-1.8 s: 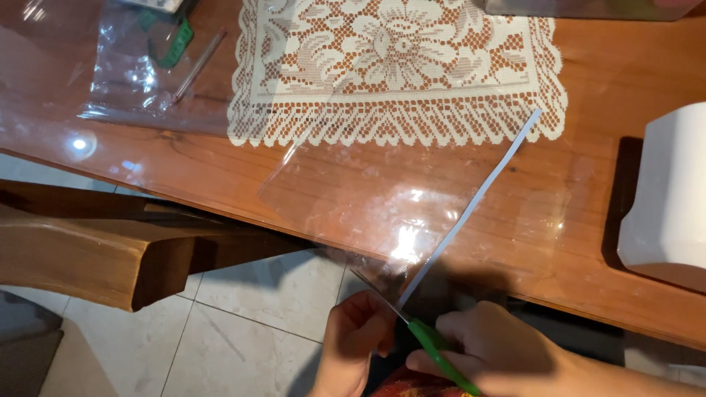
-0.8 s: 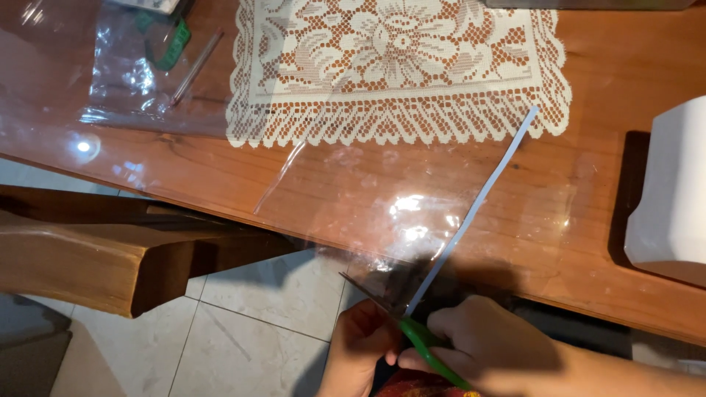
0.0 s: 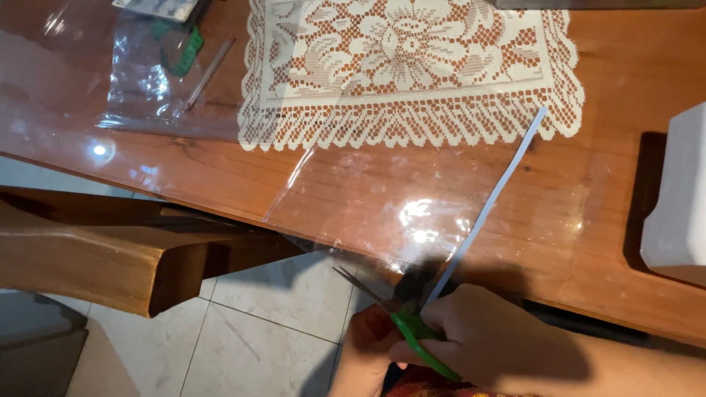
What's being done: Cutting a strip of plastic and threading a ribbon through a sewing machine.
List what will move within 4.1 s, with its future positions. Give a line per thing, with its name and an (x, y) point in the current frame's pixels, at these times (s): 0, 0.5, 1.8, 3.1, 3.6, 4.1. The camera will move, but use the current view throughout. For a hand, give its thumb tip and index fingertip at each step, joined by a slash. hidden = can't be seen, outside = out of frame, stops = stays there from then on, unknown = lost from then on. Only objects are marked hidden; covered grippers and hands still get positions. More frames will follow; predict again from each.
green-handled scissors: (400, 320) (393, 315) (377, 306) (359, 295) (352, 293) (349, 291)
right hand: (391, 356)/(449, 364) (383, 350)/(440, 358) (369, 331)/(426, 344) (348, 324)/(414, 324) (341, 320)/(344, 268) (338, 319)/(395, 318)

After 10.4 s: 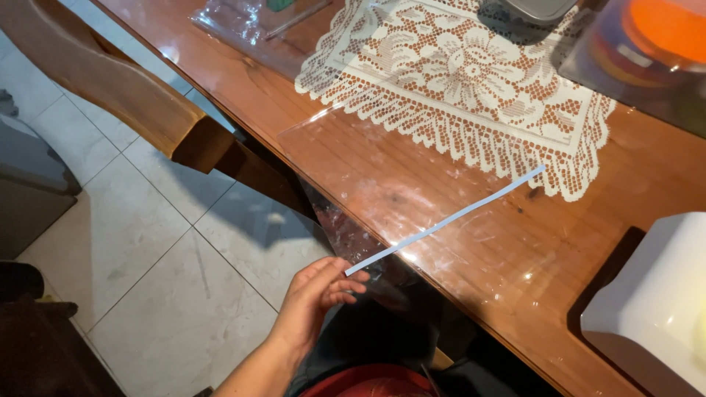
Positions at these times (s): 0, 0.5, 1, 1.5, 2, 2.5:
green-handled scissors: hidden hidden (386, 176) (331, 57) (357, 49) (357, 49)
clear plastic sheet with blue trim: (392, 182) (405, 173) stops
left hand: (342, 262)/(350, 271) (327, 273)/(327, 268) (379, 201)/(390, 193) (402, 78)/(387, 54) (514, 209)/(547, 178) (515, 206)/(545, 177)

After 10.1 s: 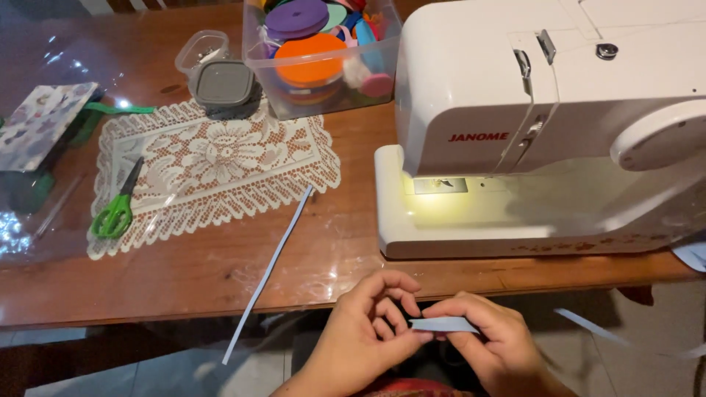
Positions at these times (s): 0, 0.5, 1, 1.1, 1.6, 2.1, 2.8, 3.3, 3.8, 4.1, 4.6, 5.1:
clear plastic sheet with blue trim: (204, 259) (204, 259) (204, 259) (204, 259) (204, 259) (204, 259) (219, 252) (216, 253) (283, 302) (349, 342) (370, 340) (378, 335)
long light blue ribbon: (447, 324) (442, 312) (442, 307) (444, 306) (444, 311) (439, 298) (446, 291) (435, 299) (457, 241) (399, 217) (426, 236) (445, 250)
left hand: (422, 332)/(417, 291) (418, 305)/(421, 298) (443, 290)/(437, 293) (450, 300)/(432, 305) (449, 297)/(433, 314) (429, 278)/(434, 285) (223, 171)/(191, 171) (185, 164)/(183, 165) (221, 247)/(236, 249) (365, 276)/(359, 288) (401, 279)/(398, 287) (421, 284)/(404, 292)
right hand: (443, 325)/(429, 316) (433, 317)/(429, 301) (443, 316)/(436, 322) (446, 314)/(438, 326) (442, 318)/(438, 328) (442, 309)/(442, 321) (447, 295)/(440, 289) (442, 303)/(438, 305) (467, 257)/(458, 255) (413, 235)/(401, 230) (434, 254)/(424, 248) (447, 267)/(441, 262)

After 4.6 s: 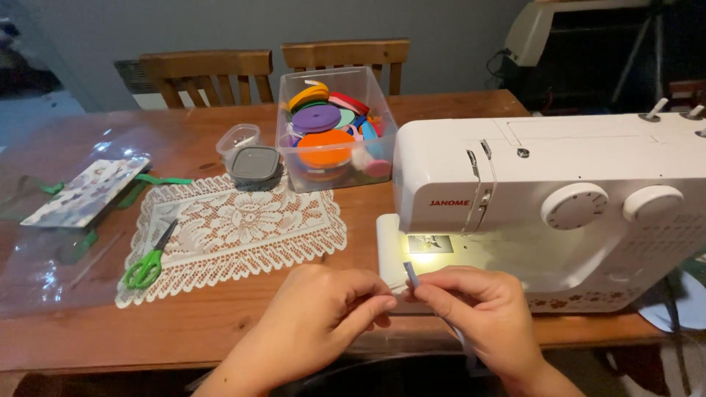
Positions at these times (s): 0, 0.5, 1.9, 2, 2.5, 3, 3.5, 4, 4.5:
clear plastic sheet with blue trim: (370, 347) (376, 348) (383, 340) (382, 341) (389, 335) (401, 330) (406, 318) (402, 290) (385, 289)
long light blue ribbon: (414, 279) (429, 291) (434, 304) (434, 304) (429, 298) (416, 304) (429, 286) (429, 262) (441, 282)
left hand: (393, 303)/(391, 314) (409, 312)/(397, 323) (413, 312)/(413, 316) (414, 312)/(413, 318) (421, 310)/(421, 301) (407, 291)/(406, 297) (422, 266)/(424, 269) (402, 271)/(385, 266) (377, 259)/(359, 262)
right hand: (420, 293)/(412, 289) (431, 305)/(426, 302) (435, 314)/(435, 308) (435, 314)/(434, 310) (430, 304)/(431, 309) (418, 314)/(417, 313) (428, 299)/(427, 293) (431, 296)/(433, 267) (434, 284)/(433, 283)

